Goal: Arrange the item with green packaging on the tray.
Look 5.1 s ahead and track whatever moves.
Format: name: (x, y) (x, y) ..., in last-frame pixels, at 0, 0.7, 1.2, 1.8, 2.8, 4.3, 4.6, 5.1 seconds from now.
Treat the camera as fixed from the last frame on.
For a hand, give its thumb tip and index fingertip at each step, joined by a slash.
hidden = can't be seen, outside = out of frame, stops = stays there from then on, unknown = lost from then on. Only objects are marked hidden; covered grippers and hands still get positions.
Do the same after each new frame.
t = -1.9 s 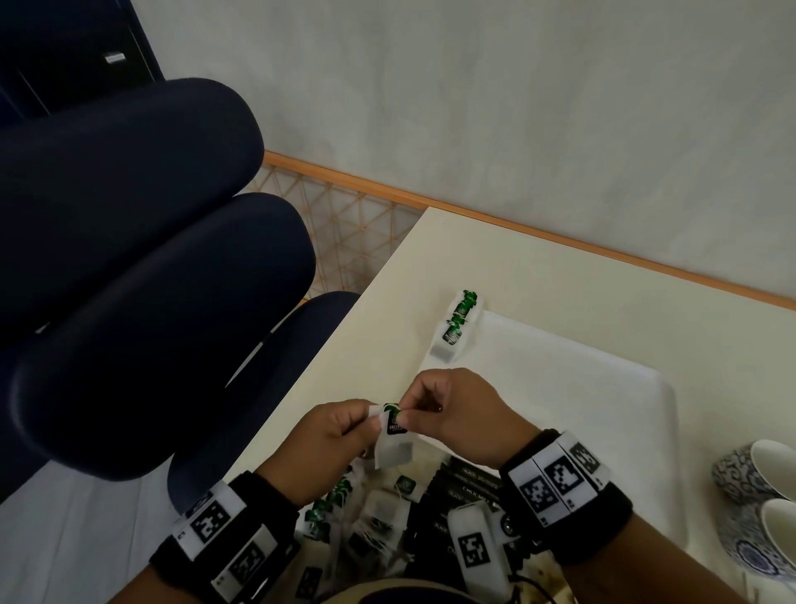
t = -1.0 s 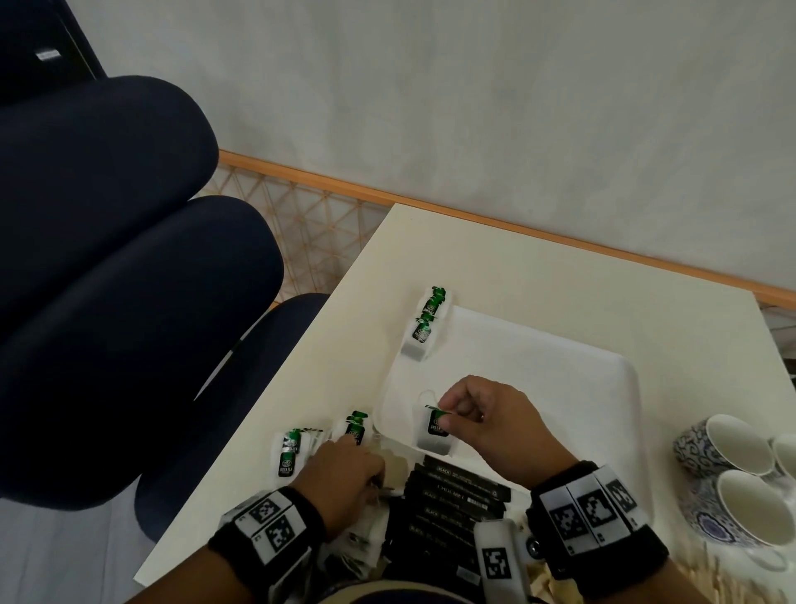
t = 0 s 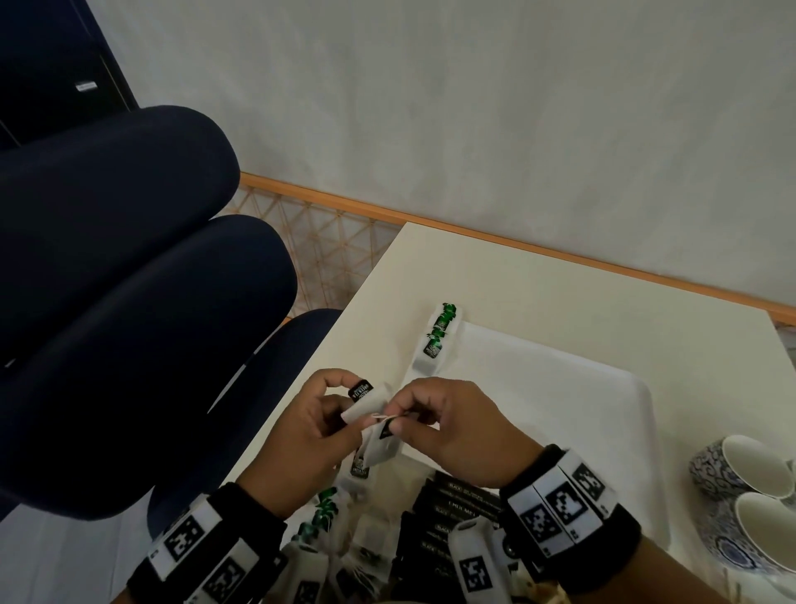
white tea bag with green tag: (383, 440) (384, 445) (386, 428) (394, 414) (424, 369) stops
white tea bag with green tag: (363, 401) (359, 399) (379, 408) (391, 408) hidden hidden hidden hidden
white tea bag with green tag: hidden hidden hidden hidden (366, 446) (357, 459) (353, 482) (355, 442)
white tea bag with green tag: hidden hidden hidden hidden hidden (300, 482) (301, 482) (338, 440)
left hand: (378, 423)/(368, 394) (361, 404)/(345, 362) (380, 407)/(369, 363) (383, 414)/(380, 368) (346, 424)/(344, 393) (318, 492)/(318, 482) (324, 494)/(323, 478) (353, 453)/(358, 453)
right hand: (392, 423)/(386, 423) (392, 425)/(383, 425) (393, 408)/(394, 409) (394, 418)/(406, 424) (424, 370)/(446, 358) (350, 480)/(358, 437) (352, 471)/(353, 461) (350, 443)/(349, 420)

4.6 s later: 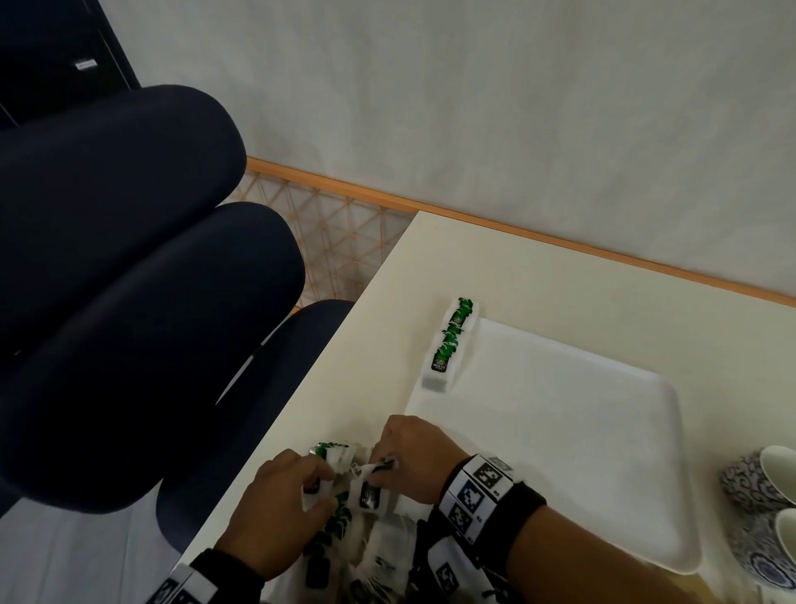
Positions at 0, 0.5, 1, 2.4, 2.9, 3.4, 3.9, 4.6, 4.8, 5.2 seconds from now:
white tea bag with green tag: (369, 491) (374, 454) (380, 438) (388, 461) (422, 414) (394, 420) (407, 409) (395, 418) (395, 408) (426, 417)
white tea bag with green tag: (313, 488) (354, 447) (357, 427) (356, 418) (371, 423) (356, 391) (360, 390) (380, 405) (383, 400) hidden
left hand: (338, 501)/(337, 485) (370, 462)/(375, 461) (372, 425)/(361, 433) (371, 426)/(368, 399) (362, 409)/(362, 384) (365, 397)/(365, 375) (360, 389)/(360, 358) (396, 403)/(380, 357) (392, 402)/(379, 357) (367, 421)/(364, 380)
right hand: (366, 476)/(367, 465) (366, 450)/(366, 426) (369, 441)/(384, 414) (393, 444)/(392, 406) (422, 399)/(437, 402) (405, 399)/(412, 382) (416, 402)/(430, 403) (392, 400)/(404, 380) (388, 418)/(411, 422) (428, 420)/(455, 436)

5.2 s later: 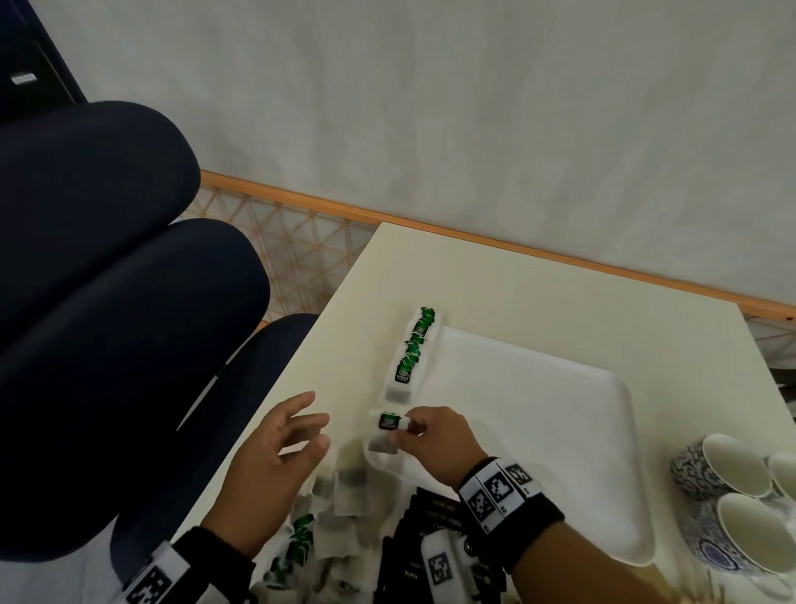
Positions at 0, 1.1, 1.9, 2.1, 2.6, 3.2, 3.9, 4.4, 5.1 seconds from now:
white tea bag with green tag: (387, 431) (398, 408) (393, 400) (395, 398) (393, 400) (393, 400) (393, 400) hidden hidden
white tea bag with green tag: (351, 489) (351, 489) (351, 489) (351, 489) (348, 490) (348, 486) (349, 482) (328, 469) (334, 481)
white tea bag with green tag: hidden hidden hidden hidden (278, 490) (271, 503) (278, 503) (294, 479) (331, 460)
left hand: (324, 440)/(319, 398) (286, 463)/(285, 434) (282, 468)/(280, 440) (280, 467)/(278, 440) (275, 483)/(286, 467) (260, 514)/(257, 498) (265, 502)/(260, 491) (281, 470)/(285, 475) (261, 491)/(261, 453)
right hand: (390, 433)/(417, 447) (390, 416)/(414, 382) (385, 416)/(405, 377) (384, 415)/(405, 376) (355, 477)/(356, 482) (388, 539)/(385, 521) (359, 462)/(369, 463) (332, 462)/(334, 460) (339, 473)/(352, 469)

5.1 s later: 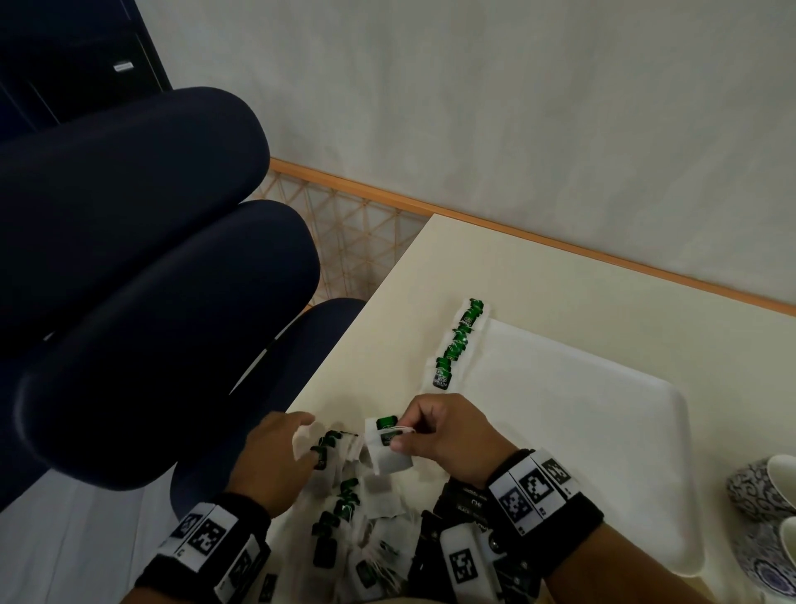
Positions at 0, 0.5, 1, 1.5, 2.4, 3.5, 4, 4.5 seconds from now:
white tea bag with green tag: (388, 446) (400, 452) (375, 453) (392, 441) (436, 405) (432, 410) (435, 398) (435, 398)
white tea bag with green tag: (318, 460) (319, 460) (367, 431) (383, 427) hidden hidden hidden hidden
white tea bag with green tag: hidden hidden hidden hidden hidden (324, 450) (322, 454) (359, 453)
left hand: (313, 451)/(314, 417) (321, 477)/(316, 445) (359, 438)/(366, 408) (383, 449)/(385, 403) (357, 440)/(362, 414) (334, 461)/(322, 429) (331, 456)/(331, 451) (366, 455)/(357, 451)
right hand: (390, 441)/(404, 438) (401, 448)/(413, 443) (378, 449)/(387, 439) (390, 438)/(403, 431) (440, 402)/(441, 398) (414, 430)/(429, 386) (397, 453)/(400, 425) (361, 475)/(359, 435)

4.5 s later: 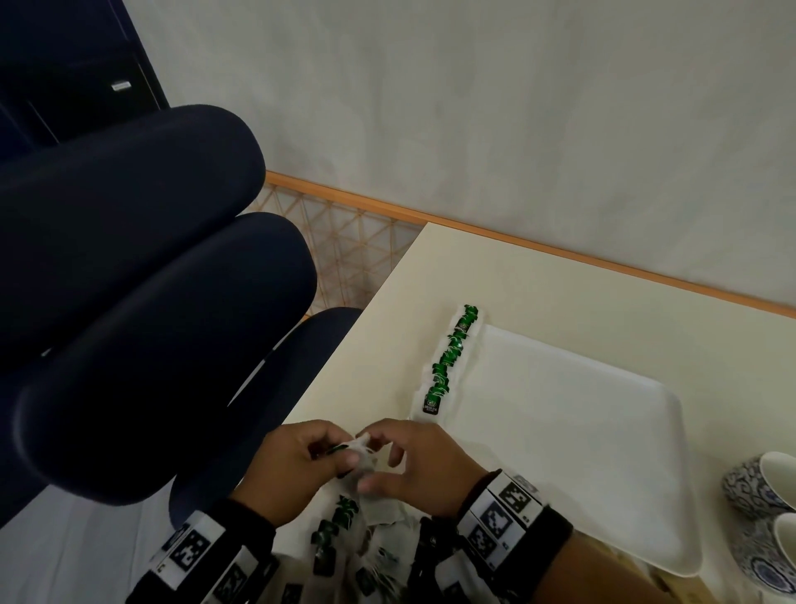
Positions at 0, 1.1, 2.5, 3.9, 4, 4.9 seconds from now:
white tea bag with green tag: (356, 460) (377, 440) (375, 451) (371, 445) (368, 446) (407, 394)
white tea bag with green tag: (338, 452) (340, 411) (333, 409) (341, 409) (349, 410) (397, 388)
left hand: (363, 461)/(353, 458) (353, 421)/(362, 409) (366, 442)/(371, 423) (349, 417)/(374, 410) (353, 416)/(383, 412) (403, 395)/(404, 398)
right hand: (358, 481)/(356, 442) (376, 444)/(384, 397) (378, 442)/(384, 434) (378, 432)/(372, 417) (375, 424)/(372, 419) (405, 389)/(411, 374)

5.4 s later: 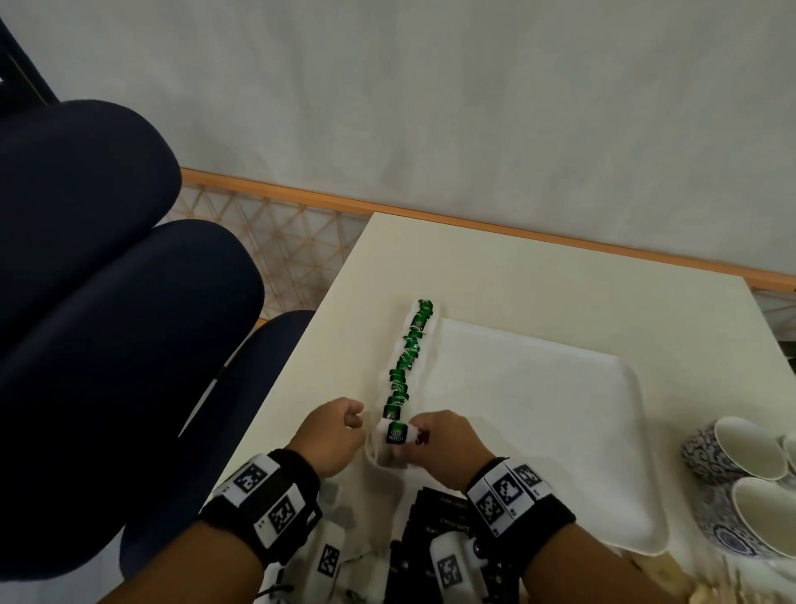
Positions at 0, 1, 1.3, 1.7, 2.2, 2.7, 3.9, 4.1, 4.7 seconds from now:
left hand: (358, 432)/(361, 407) (373, 449)/(384, 450) (373, 443)/(382, 446) (372, 445)/(372, 413) (387, 436)/(375, 385) (384, 417)/(378, 376) (405, 335)/(397, 323) (406, 329)/(398, 319) (380, 330)/(388, 318)
right hand: (395, 451)/(413, 452) (382, 446)/(394, 441) (384, 444)/(391, 436) (389, 442)/(412, 403) (419, 412)/(425, 389) (415, 388)/(436, 363) (427, 329)/(442, 318) (432, 324)/(448, 315) (446, 322)/(449, 314)

